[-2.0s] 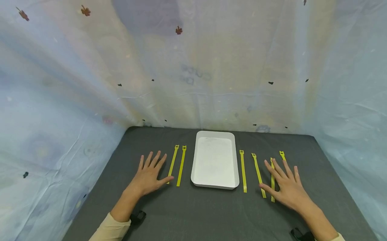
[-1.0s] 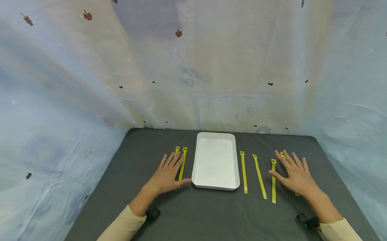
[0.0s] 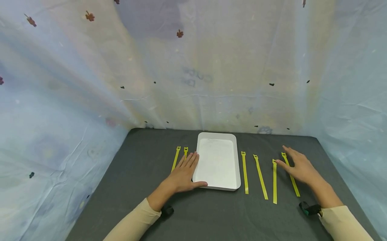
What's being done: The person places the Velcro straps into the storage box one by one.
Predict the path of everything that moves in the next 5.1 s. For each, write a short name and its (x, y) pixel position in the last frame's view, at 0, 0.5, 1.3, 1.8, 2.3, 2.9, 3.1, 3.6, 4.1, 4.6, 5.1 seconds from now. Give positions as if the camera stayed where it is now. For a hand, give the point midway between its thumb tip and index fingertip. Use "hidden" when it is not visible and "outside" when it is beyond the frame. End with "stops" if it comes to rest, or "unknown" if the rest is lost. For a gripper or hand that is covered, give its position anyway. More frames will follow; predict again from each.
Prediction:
yellow Velcro strap: (292, 177) (292, 177) (292, 177) (292, 177) (291, 174) (292, 173) (292, 174) (294, 170) (294, 164) (285, 157) (272, 155)
right hand: (279, 154) (281, 154) (286, 157) (285, 158) (285, 159) (285, 159) (285, 158) (284, 154) (284, 144) (282, 138) (271, 137)

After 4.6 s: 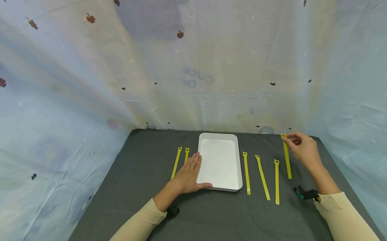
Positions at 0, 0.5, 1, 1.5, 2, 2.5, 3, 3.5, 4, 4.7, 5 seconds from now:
yellow Velcro strap: (287, 157) (273, 155) (261, 156) (250, 157) (237, 157) (226, 159) (217, 160) (211, 160) (206, 161) (203, 162) (203, 162)
right hand: (283, 138) (272, 137) (261, 138) (249, 138) (238, 139) (226, 140) (217, 141) (211, 143) (207, 145) (203, 147) (202, 148)

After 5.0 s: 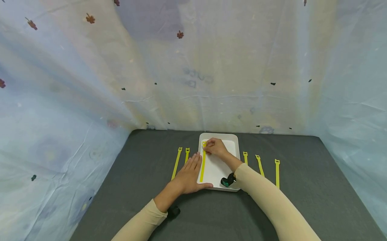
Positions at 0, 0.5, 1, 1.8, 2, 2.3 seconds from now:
right hand: (202, 148) (202, 148) (204, 148) (203, 150) (206, 148) (211, 147)

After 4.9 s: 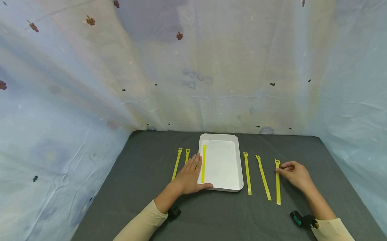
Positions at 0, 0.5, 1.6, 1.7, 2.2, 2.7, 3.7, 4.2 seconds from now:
yellow Velcro strap: (278, 182) (278, 182) (284, 185) (284, 185) (281, 174) (269, 166) (246, 153) (235, 154)
right hand: (279, 169) (277, 170) (276, 169) (275, 168) (268, 160) (260, 150) (241, 139) (232, 140)

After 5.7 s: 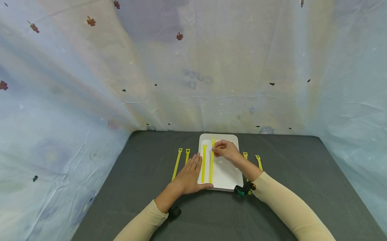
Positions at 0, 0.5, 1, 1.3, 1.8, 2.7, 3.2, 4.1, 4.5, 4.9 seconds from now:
right hand: (211, 149) (209, 150) (209, 151) (209, 152) (209, 153) (209, 154) (209, 154) (224, 146) (235, 147) (248, 152)

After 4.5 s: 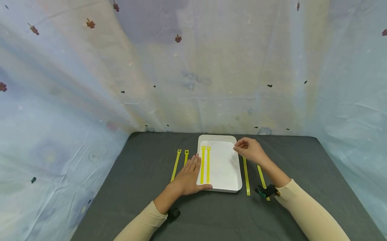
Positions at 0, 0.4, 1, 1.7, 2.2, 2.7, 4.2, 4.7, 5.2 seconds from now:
yellow Velcro strap: (262, 178) (262, 178) (262, 178) (262, 178) (263, 178) (263, 178) (256, 165) (244, 161) (237, 154)
right hand: (233, 148) (246, 153) (257, 164) (258, 167) (258, 167) (258, 168) (250, 155) (243, 149) (235, 145)

